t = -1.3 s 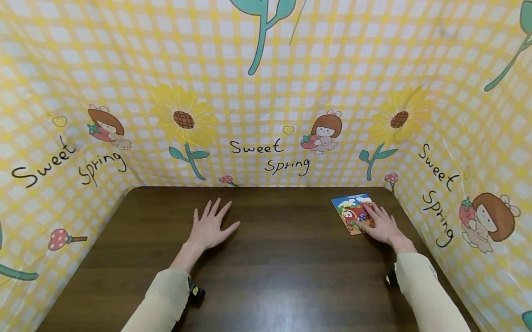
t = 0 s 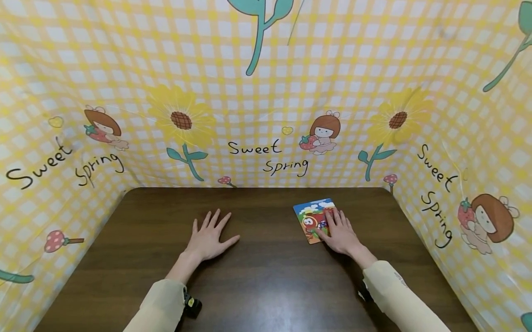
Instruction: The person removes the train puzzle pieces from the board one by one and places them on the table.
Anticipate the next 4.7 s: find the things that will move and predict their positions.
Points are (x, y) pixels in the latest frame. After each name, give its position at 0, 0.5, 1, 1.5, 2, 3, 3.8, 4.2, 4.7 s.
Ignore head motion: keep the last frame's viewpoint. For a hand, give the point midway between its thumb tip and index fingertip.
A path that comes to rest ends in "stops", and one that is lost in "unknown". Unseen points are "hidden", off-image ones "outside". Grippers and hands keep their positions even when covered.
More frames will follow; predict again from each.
train puzzle board: (318, 220) (307, 222) (298, 225) (286, 229) (275, 233) (256, 241) (239, 245) (237, 245) (235, 245)
white and red puzzle piece: hidden hidden hidden hidden hidden (268, 229) (253, 232) stops
blue and white puzzle piece: (314, 208) (304, 210) (295, 212) (283, 216) (274, 220) (255, 227) (239, 230) stops
blue, white and green puzzle piece: (303, 211) (292, 213) (283, 216) (271, 220) (261, 223) (242, 229) (227, 232) stops
left hand: (227, 223) (248, 227) (255, 228) unknown
right hand: (311, 219) (300, 219) (292, 223) (280, 227) (268, 231) (255, 246) (243, 251) stops

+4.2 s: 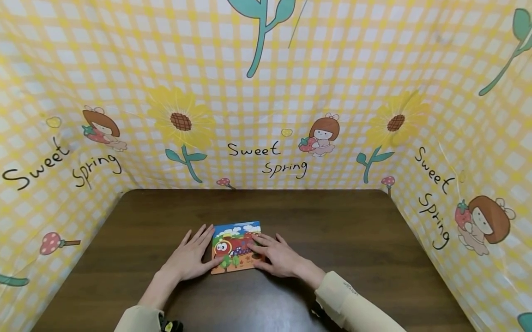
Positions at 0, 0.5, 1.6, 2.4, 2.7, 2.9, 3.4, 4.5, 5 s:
left hand: (213, 240) (211, 239) (224, 243) unknown
right hand: (240, 251) (240, 252) (241, 238) (240, 234) stops

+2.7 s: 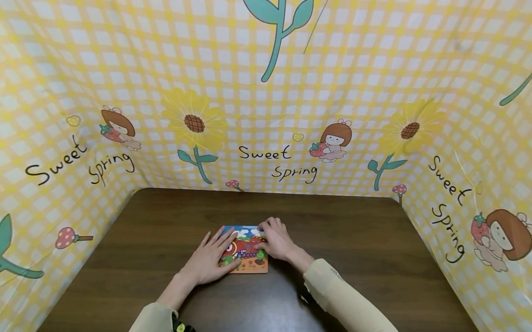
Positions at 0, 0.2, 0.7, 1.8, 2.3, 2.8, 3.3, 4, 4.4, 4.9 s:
white and red puzzle piece: (259, 236) (259, 236) (259, 236) (259, 236) (259, 234) (258, 234) (258, 232) (266, 232) (283, 231) (306, 230)
right hand: (247, 237) (247, 236) (247, 236) (247, 235) (248, 233) (248, 233) (248, 230) (258, 229) (275, 229) (297, 228)

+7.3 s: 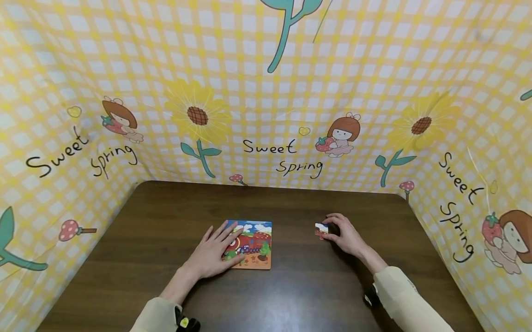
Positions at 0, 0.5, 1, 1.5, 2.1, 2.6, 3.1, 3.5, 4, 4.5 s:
right hand: (313, 228) (300, 219) (280, 223) (261, 226) (251, 229) (247, 233) (246, 229) (243, 227) stops

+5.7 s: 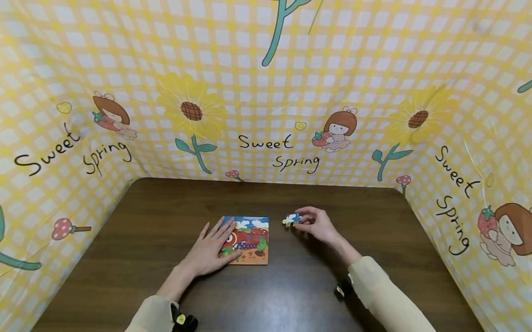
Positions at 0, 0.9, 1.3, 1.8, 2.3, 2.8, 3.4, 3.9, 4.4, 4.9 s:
right hand: (286, 218) (296, 223) (297, 224) (292, 215) (281, 211) (263, 216) (245, 218) (237, 224) (234, 224) (229, 225)

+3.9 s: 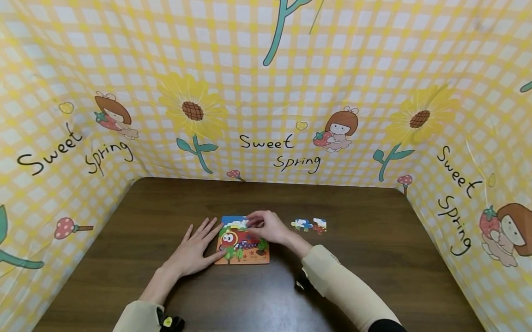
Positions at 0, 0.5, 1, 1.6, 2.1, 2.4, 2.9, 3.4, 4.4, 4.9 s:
blue, white and green puzzle piece: (233, 224) (233, 224) (233, 224) (232, 225) (233, 224) (233, 224) (235, 224) (238, 222) (276, 223) (285, 224)
right hand: (238, 224) (235, 224) (230, 225) (228, 225) (228, 223) (227, 223) (226, 222) (235, 218) (269, 219) (278, 221)

